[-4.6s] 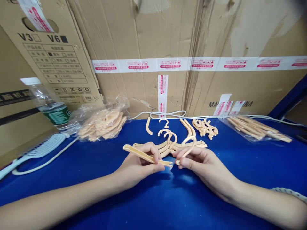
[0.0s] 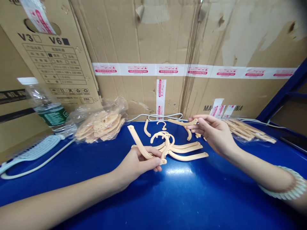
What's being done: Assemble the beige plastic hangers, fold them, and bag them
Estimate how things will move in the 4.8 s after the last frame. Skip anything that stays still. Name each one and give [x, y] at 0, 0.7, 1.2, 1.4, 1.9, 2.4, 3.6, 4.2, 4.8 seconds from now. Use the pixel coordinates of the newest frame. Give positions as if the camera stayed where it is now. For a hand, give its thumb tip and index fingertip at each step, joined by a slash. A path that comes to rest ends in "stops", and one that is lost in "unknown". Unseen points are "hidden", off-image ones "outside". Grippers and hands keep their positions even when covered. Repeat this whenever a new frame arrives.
beige plastic hanger arm: [141, 148] [139, 148] [138, 147] [140, 148] [145, 150] [146, 153] [142, 142] [152, 171] [157, 165]
beige plastic hanger hook: [166, 141] [158, 143] [156, 145] [154, 148] [156, 153] [158, 155] [167, 131] [171, 147] [171, 141]
beige plastic hanger arm: [183, 123] [178, 129] [185, 138] [186, 143] [189, 147] [187, 147] [185, 153] [190, 166] [190, 161]
left hand: [163, 162]/[163, 160] [163, 161]/[158, 157] [164, 160]/[160, 156] [165, 162]/[159, 157] [167, 171]/[159, 159] [167, 173]/[161, 166] [157, 146]/[152, 147] [149, 151]/[147, 153] [155, 164]/[152, 167]
right hand: [197, 118]/[193, 119] [185, 141]/[187, 126] [177, 156]/[175, 150] [174, 159]/[172, 154] [174, 161]/[172, 157] [174, 163]/[171, 161] [183, 157]/[183, 151] [197, 168]/[194, 159] [195, 161]/[197, 163]

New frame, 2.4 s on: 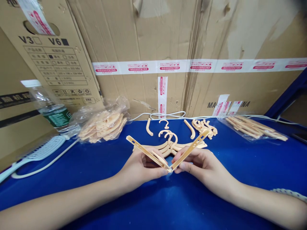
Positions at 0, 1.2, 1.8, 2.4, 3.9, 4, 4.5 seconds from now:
beige plastic hanger arm: [148, 153] [144, 142] [156, 169] [160, 164] [154, 160] [150, 163] [150, 163]
beige plastic hanger hook: [160, 155] [169, 130] [174, 147] [173, 141] [172, 137] stops
beige plastic hanger arm: [191, 148] [188, 154] [194, 167] [194, 161] [190, 157] [191, 160] [191, 160]
left hand: [170, 174]/[164, 166] [159, 147]/[154, 147] [152, 151]/[149, 153] [157, 164]/[154, 167] [150, 152]/[152, 150] [147, 142]/[149, 141] [139, 134]/[149, 130]
right hand: [177, 164]/[173, 161] [187, 157]/[186, 151] [202, 168]/[198, 159] [199, 160]/[201, 162] [192, 156]/[197, 157] [192, 151]/[196, 154] [177, 127]/[168, 127]

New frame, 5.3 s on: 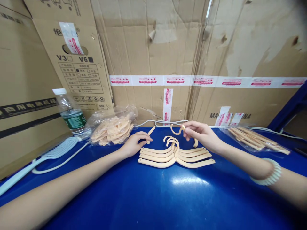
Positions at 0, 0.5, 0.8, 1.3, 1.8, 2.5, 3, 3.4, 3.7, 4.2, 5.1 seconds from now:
beige plastic hanger arm: [149, 134] [153, 134] [151, 132] [159, 128] [153, 164] [154, 174] [156, 176] [157, 172] [158, 171] [160, 160] [152, 155]
beige plastic hanger hook: [177, 132] [186, 151] [185, 155] [182, 150] [197, 143] [186, 154] [186, 156] [187, 158] [189, 161] [194, 161] [182, 148]
left hand: [146, 141]/[152, 141] [146, 137]/[151, 138] [150, 134]/[151, 134] [156, 142]/[155, 132] [176, 172]/[167, 169] [177, 178]/[172, 178] [180, 183]/[174, 180] [181, 184]/[173, 182] [181, 184]/[172, 182] [180, 178]/[170, 173] [177, 169]/[174, 163]
right hand: [184, 131]/[179, 129] [193, 153]/[187, 147] [191, 161]/[184, 154] [193, 164]/[186, 160] [190, 164]/[188, 154] [184, 174]/[185, 177] [181, 178]/[185, 179] [180, 180]/[187, 180] [179, 182]/[187, 180] [179, 177]/[187, 180] [198, 142]/[193, 145]

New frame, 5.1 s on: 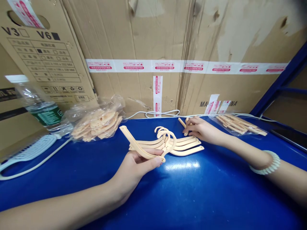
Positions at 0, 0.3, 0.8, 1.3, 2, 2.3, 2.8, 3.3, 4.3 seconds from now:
beige plastic hanger arm: [149, 155] [149, 155] [149, 155] [149, 155] [149, 155] [149, 155] [149, 155] [149, 155] [157, 155]
beige plastic hanger arm: [187, 152] [187, 152] [187, 152] [187, 152] [187, 152] [187, 152] [187, 152] [187, 152] [179, 154]
beige plastic hanger arm: [138, 148] [136, 149] [142, 149] [143, 152] [144, 151] [145, 149] [142, 149] [152, 147] [157, 161]
beige plastic hanger hook: [171, 137] [165, 134] [159, 140] [157, 154] [157, 155] [161, 149] [165, 138] [170, 124] [165, 137]
beige plastic hanger arm: [184, 125] [186, 116] [164, 129] [178, 136] [181, 142] [183, 149] [189, 145] [189, 143] [181, 159]
left hand: [166, 159]/[163, 153] [165, 159]/[163, 154] [168, 163]/[162, 158] [169, 167]/[166, 163] [168, 169]/[168, 162] [168, 167]/[165, 162] [166, 164]/[161, 159] [145, 146]/[143, 144] [156, 168]/[160, 152]
right hand: [188, 131]/[183, 134] [192, 119]/[188, 117] [181, 140]/[177, 140] [173, 157]/[170, 152] [170, 164]/[168, 160] [169, 170]/[170, 164] [172, 165]/[175, 157] [199, 142]/[200, 143] [177, 162]/[171, 139]

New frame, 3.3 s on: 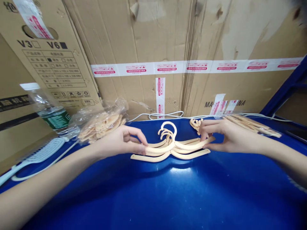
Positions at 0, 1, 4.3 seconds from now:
beige plastic hanger arm: [151, 159] [160, 159] [155, 133]
beige plastic hanger arm: [191, 156] [183, 158] [185, 132]
beige plastic hanger arm: [154, 151] [160, 165] [158, 136]
beige plastic hanger hook: [173, 127] [168, 140] [165, 121]
beige plastic hanger arm: [194, 146] [185, 163] [183, 136]
bunch of beige plastic hangers: [169, 144] [170, 147] [165, 127]
left hand: [148, 149]/[146, 148] [160, 172]/[164, 155] [172, 176]/[179, 184]
right hand: [204, 146]/[206, 146] [181, 167]/[174, 141] unknown

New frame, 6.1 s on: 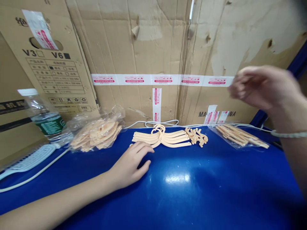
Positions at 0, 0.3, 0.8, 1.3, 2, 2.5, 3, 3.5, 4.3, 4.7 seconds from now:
beige plastic hanger arm: [152, 146] [148, 147] [147, 151] [143, 147] stops
beige plastic hanger hook: [159, 130] [160, 131] [157, 132] [156, 122] [159, 124] [157, 125] [155, 125] [154, 126] [155, 123] [155, 126]
small beige plastic clip: hidden hidden [195, 133] [191, 120] [186, 126] [196, 132] [191, 134] [190, 136] stops
left hand: [148, 160]/[156, 155] [143, 153]/[148, 148] [144, 152]/[150, 152] [142, 149]/[150, 142] [141, 150]/[148, 147] [141, 149]/[147, 150] stops
right hand: [241, 77]/[220, 100] [200, 136]/[191, 131] [194, 141]/[194, 140] [192, 115]/[193, 115] [193, 122]/[191, 125] [186, 144]/[187, 144] [186, 144]/[186, 145] [186, 142]/[187, 145] [187, 143]/[190, 147] [187, 143]/[190, 148]

